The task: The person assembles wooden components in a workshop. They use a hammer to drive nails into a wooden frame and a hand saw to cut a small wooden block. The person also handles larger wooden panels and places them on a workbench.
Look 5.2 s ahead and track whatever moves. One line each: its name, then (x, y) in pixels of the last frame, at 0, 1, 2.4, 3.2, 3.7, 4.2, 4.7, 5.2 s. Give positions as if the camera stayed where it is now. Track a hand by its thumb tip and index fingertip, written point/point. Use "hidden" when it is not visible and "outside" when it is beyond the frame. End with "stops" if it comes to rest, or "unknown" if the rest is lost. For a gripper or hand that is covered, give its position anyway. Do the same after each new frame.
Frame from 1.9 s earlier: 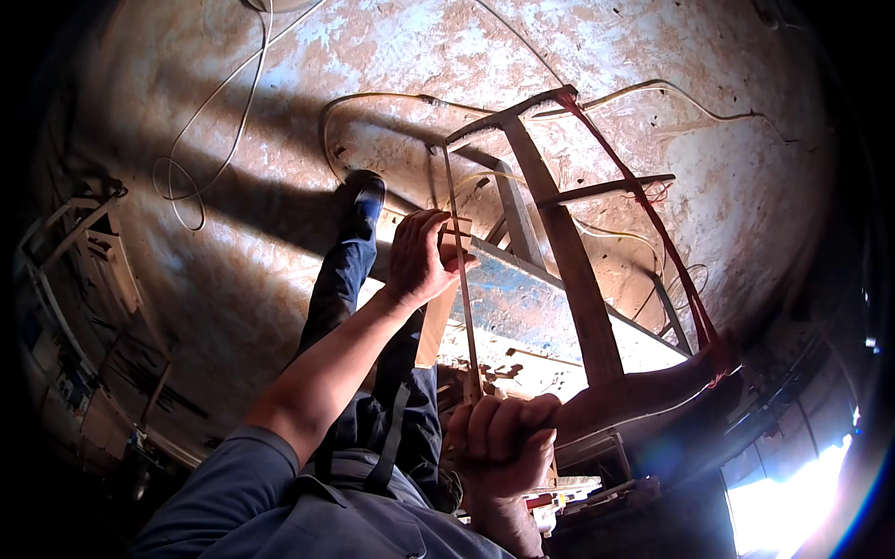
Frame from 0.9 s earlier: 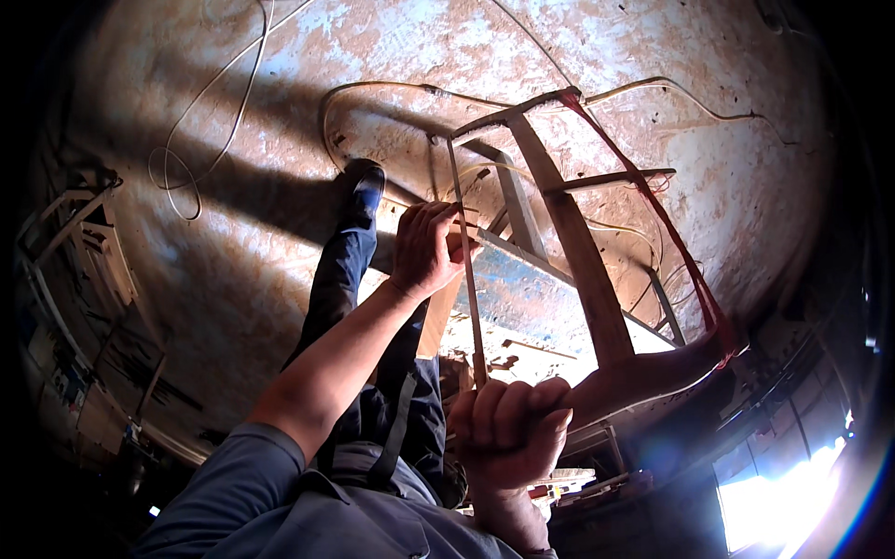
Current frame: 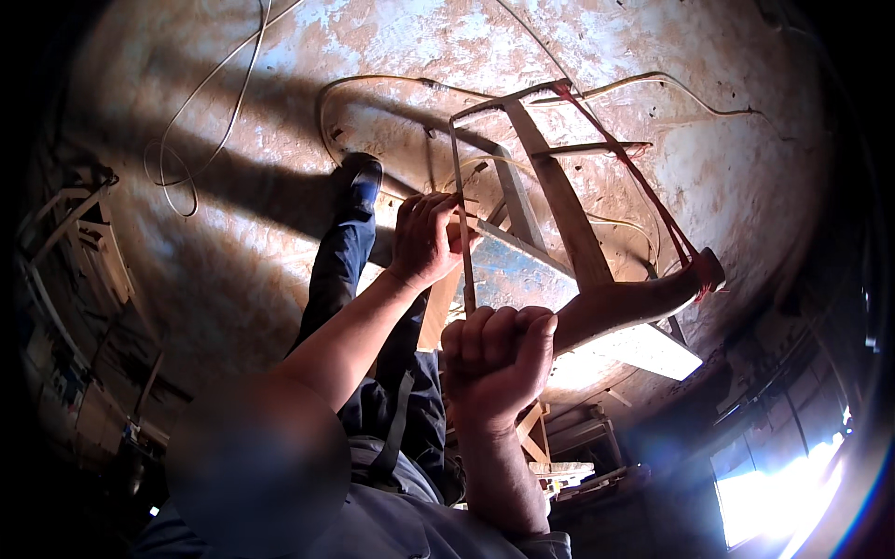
wooden frame saw with red cord: (558, 193) (554, 192) (535, 176) (569, 131) (542, 172) (488, 139) (486, 130) (662, 205)
short wooden slat with tenons: (443, 282) (445, 276) (435, 275) (443, 260) (448, 262) (448, 260) (447, 258) (420, 266)
left hand: (477, 231)/(458, 196) (470, 243)/(442, 200) (476, 250)/(448, 204) (473, 249)/(451, 200) (469, 246)/(444, 199) (467, 250)/(445, 196) (470, 244)/(447, 198) (477, 245)/(477, 214)
right hand: (557, 315)/(519, 325) (554, 326)/(515, 337) (552, 268)/(521, 306) (623, 299)/(579, 309) (580, 324)/(561, 337) (502, 276)/(507, 302) (506, 257)/(508, 288) (655, 407)/(621, 391)

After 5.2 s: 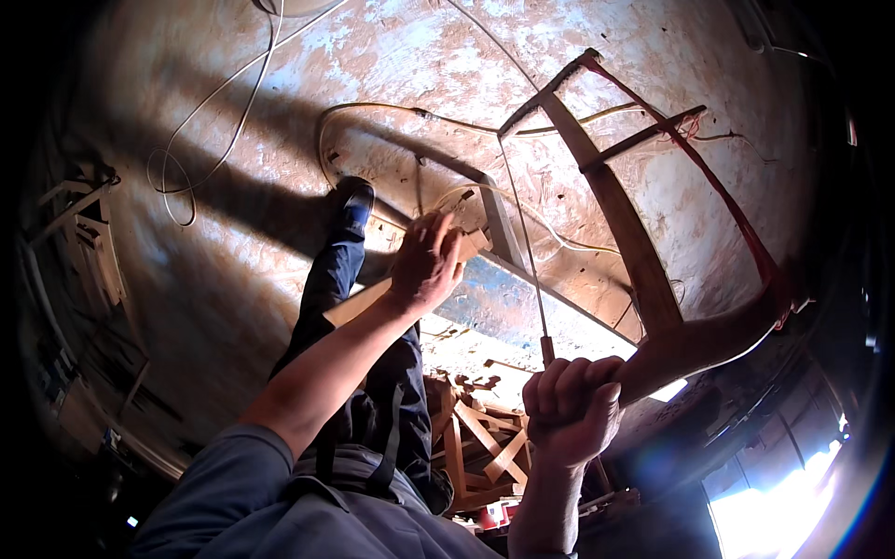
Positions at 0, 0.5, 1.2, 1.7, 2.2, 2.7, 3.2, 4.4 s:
wooden frame saw with red cord: (615, 207) (624, 271) (592, 291) (589, 280) (588, 283) (593, 286) (579, 256) (570, 242)
short wooden slat with tenons: (406, 279) (458, 268) (457, 294) (459, 292) (460, 293) (458, 295) (459, 287) (453, 285)
left hand: (459, 262)/(458, 232) (465, 332)/(484, 316) (455, 253)/(461, 205) (456, 256)/(465, 211) (455, 253)/(464, 212) (455, 252)/(464, 211) (454, 252)/(462, 212) (483, 313)/(508, 291)
right hand: (622, 389)/(589, 378) (607, 433)/(581, 420) (575, 437)/(545, 425) (574, 431)/(545, 420) (564, 439)/(535, 424) (570, 445)/(542, 429) (543, 366)/(519, 380) (537, 359)/(521, 381)

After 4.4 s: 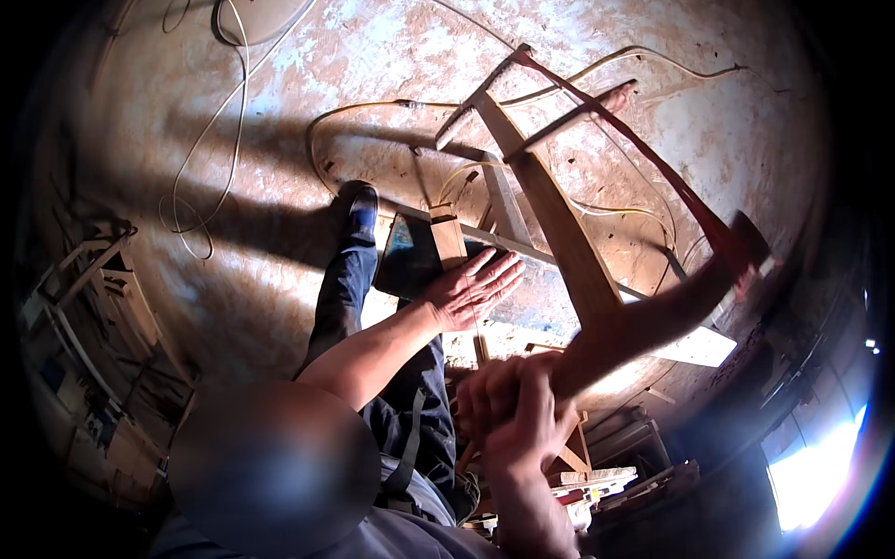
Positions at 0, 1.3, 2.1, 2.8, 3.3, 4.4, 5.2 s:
wooden frame saw with red cord: (545, 200) (507, 151) (505, 149) (656, 149) (593, 200) (553, 180) (577, 161)
short wooden slat with tenons: (456, 273) (461, 271) (469, 272) (457, 264) (405, 264) stops
left hand: (493, 298)/(517, 270) (496, 272)/(515, 273) (481, 254)/(507, 249) (482, 261)/(464, 202) (441, 243)/(439, 223) (463, 253)/(456, 216) (465, 253)/(458, 214)
right hand: (525, 347)/(509, 375) (504, 223)/(488, 268) (508, 185)/(495, 217) (652, 362)/(624, 351) (618, 407)/(590, 398) (575, 318)/(552, 349) (635, 268)/(597, 290)

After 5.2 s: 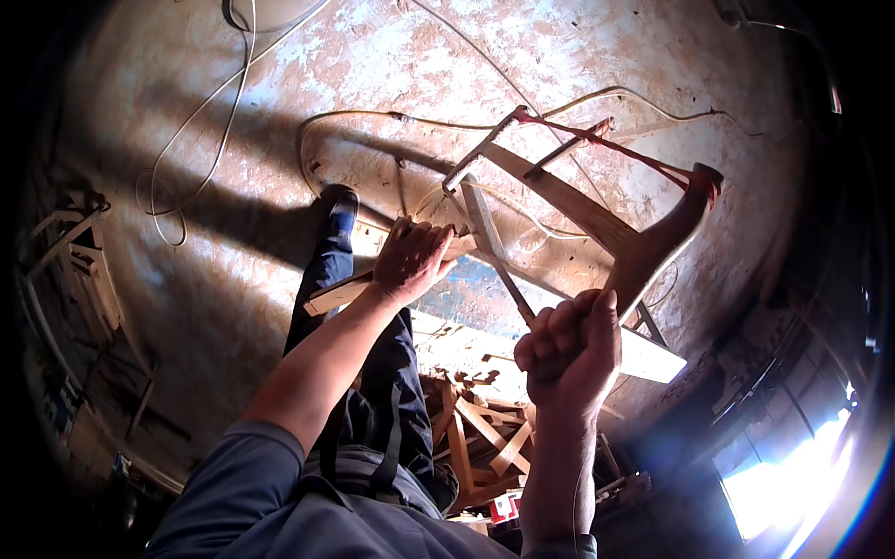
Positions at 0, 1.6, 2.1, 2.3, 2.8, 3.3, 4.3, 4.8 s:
wooden frame saw with red cord: (566, 200) (514, 381) hidden hidden hidden hidden hidden hidden
short wooden slat with tenons: (390, 274) (350, 419) (281, 544) (286, 551) (268, 539) (293, 541) (331, 542) (330, 540)
left hand: (450, 265)/(449, 230) (374, 359)/(376, 354) outside outside outside/(316, 551) (277, 543)/(289, 543) (322, 546)/(325, 539) (325, 543)/(326, 537)
right hand: (608, 290)/(579, 305) (315, 459)/(307, 436) (261, 535)/(250, 526) (247, 531)/(244, 522) (233, 526)/(233, 518) (262, 526)/(266, 522) (358, 537)/(354, 535) (355, 542)/(354, 539)

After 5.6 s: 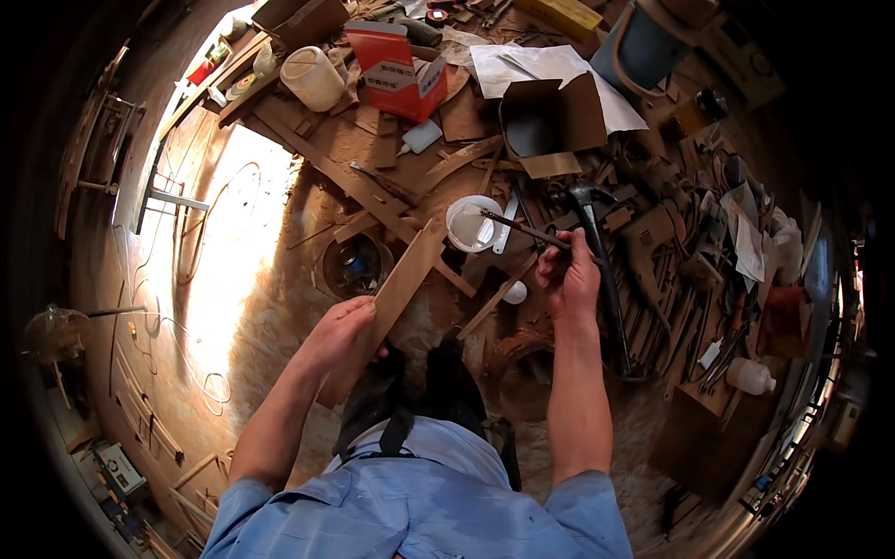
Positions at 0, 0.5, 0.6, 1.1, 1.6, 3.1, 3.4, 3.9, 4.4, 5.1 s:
short wooden slat with tenons: (392, 300) (397, 302) (397, 300) (397, 298) (377, 288) (282, 262) (286, 264) (277, 267) (281, 267) (291, 279)
long-handled glue brush: (533, 233) (517, 253) (519, 254) (538, 252) (527, 266) (440, 344) (428, 349) (402, 367) (425, 355) (430, 343)
left hand: (374, 308)/(390, 307) (382, 304)/(398, 307) (382, 302)/(398, 305) (378, 305)/(395, 302) (368, 318)/(361, 276) (250, 246)/(272, 228) (254, 252)/(275, 232) (246, 256)/(267, 239) (262, 246)/(264, 249) (284, 257)/(289, 261)
right hand: (579, 230)/(560, 237) (557, 251)/(542, 251) (559, 251)/(544, 253) (577, 254)/(563, 253) (556, 274)/(548, 268) (502, 341)/(484, 339) (466, 340)/(456, 340) (424, 385)/(424, 378) (461, 368)/(452, 363) (448, 354)/(449, 348)

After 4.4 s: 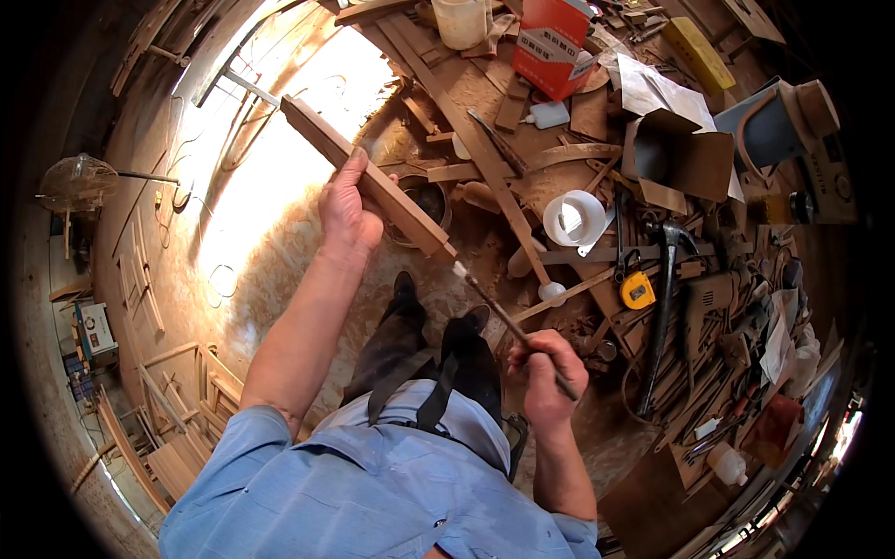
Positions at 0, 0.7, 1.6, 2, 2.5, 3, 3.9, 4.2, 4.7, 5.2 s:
short wooden slat with tenons: (371, 182) (377, 198) (402, 209) (409, 222) (367, 244) (259, 317) (251, 506) (263, 524) (261, 534) (262, 539)
long-handled glue brush: (513, 328) (514, 318) (597, 231) (605, 237) (605, 237) (605, 237) hidden hidden hidden hidden
black claw hammer: (663, 307) (663, 307) (663, 307) (670, 288) (669, 307) (719, 362) (369, 382) (281, 368) (241, 469) (241, 483)
left hand: (360, 152)/(358, 156) (379, 172)/(381, 179) (404, 227)/(412, 200) (410, 236)/(415, 210) (375, 247)/(379, 217) (263, 330)/(263, 298) (248, 510)/(247, 499) (261, 528)/(261, 519) (262, 540)/(258, 527) (264, 545)/(262, 531)
right hand: (533, 353)/(527, 345) (520, 334)/(520, 328) (624, 228)/(612, 235) (659, 289)/(675, 280) (654, 325)/(661, 326) (699, 359)/(706, 361) (323, 330)/(340, 328) (295, 372)/(302, 368) (252, 466)/(254, 464) (251, 482)/(251, 478)

